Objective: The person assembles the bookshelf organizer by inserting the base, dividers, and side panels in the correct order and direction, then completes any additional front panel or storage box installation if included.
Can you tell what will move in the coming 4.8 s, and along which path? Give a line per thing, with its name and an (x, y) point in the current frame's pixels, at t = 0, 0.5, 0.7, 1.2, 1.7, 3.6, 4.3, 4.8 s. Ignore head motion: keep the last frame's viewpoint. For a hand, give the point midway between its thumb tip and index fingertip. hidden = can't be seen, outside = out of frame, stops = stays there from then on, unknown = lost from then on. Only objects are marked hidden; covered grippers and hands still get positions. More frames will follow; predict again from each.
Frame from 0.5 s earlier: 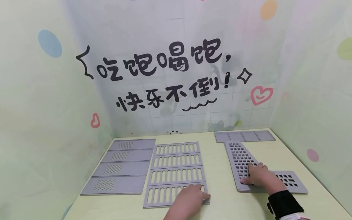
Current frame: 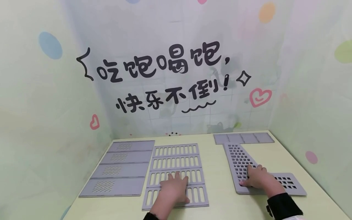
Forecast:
gray L-shaped perforated divider: hidden (247, 169) (246, 168) (247, 154) (226, 128) (220, 129) (219, 129) (216, 129)

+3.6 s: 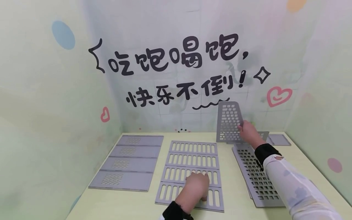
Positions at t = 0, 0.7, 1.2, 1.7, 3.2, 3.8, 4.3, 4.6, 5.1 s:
gray L-shaped perforated divider: (233, 128) (233, 128) (229, 128) (225, 128) (223, 129) (210, 131) (193, 129) (184, 131) (181, 131)
right hand: (235, 124) (235, 125) (230, 125) (226, 124) (244, 133) (232, 135) (216, 136) (209, 135) (208, 139)

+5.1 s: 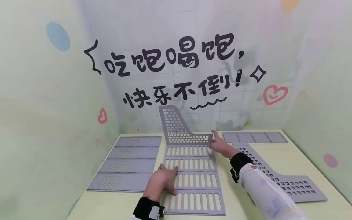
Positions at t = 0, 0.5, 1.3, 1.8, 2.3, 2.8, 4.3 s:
gray L-shaped perforated divider: (262, 170) (262, 170) (258, 170) (255, 148) (234, 144) (231, 143) (221, 140)
right hand: (206, 139) (230, 143) (251, 151) (253, 123) (234, 131) (230, 131) (244, 146)

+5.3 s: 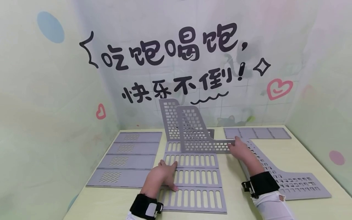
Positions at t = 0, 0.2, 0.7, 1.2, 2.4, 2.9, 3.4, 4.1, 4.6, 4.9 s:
gray L-shaped perforated divider: (195, 135) (189, 136) (184, 136) (178, 137) (178, 137) (178, 133) stops
gray L-shaped perforated divider: (265, 169) (265, 169) (265, 169) (265, 169) (265, 169) (260, 170) (258, 170) (260, 160) (247, 146) (238, 142)
right hand: (228, 140) (226, 141) (214, 145) (208, 147) (211, 149) (241, 153) (245, 153) (249, 134) (236, 125) (226, 125)

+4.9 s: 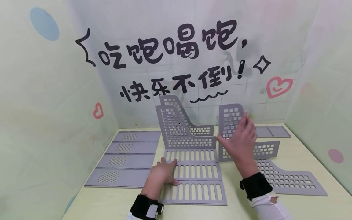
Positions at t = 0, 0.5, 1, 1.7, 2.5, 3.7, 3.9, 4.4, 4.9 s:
gray L-shaped perforated divider: (239, 142) (234, 143) (236, 144) (227, 144) (214, 146) (205, 146) (201, 146) (178, 146) (179, 146)
left hand: (172, 171) (172, 171) (167, 173) (168, 176) (165, 175) (164, 172) (164, 172) (163, 171) (156, 166)
right hand: (226, 124) (228, 126) (241, 145) (231, 149) (245, 158) (235, 158) (227, 158) (207, 158) (212, 159)

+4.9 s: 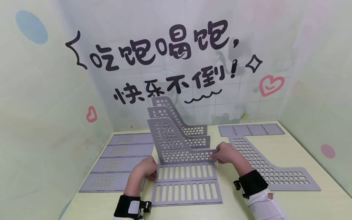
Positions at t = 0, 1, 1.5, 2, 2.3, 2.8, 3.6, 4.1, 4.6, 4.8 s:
gray slotted base panel: (186, 168) (186, 168) (188, 166) (191, 162) stops
gray L-shaped perforated divider: (174, 147) (171, 147) (173, 145) (177, 140) stops
gray L-shaped perforated divider: (257, 166) (257, 166) (257, 166) (257, 166) (257, 166) (257, 166) (254, 168) (252, 157) (240, 148) (237, 148)
left hand: (152, 168) (152, 168) (156, 161) (161, 153) (163, 155) (165, 173) (172, 180) stops
right hand: (207, 158) (206, 160) (208, 157) (209, 153) (210, 152) (230, 147) (239, 153) (239, 138) (229, 128) (226, 128)

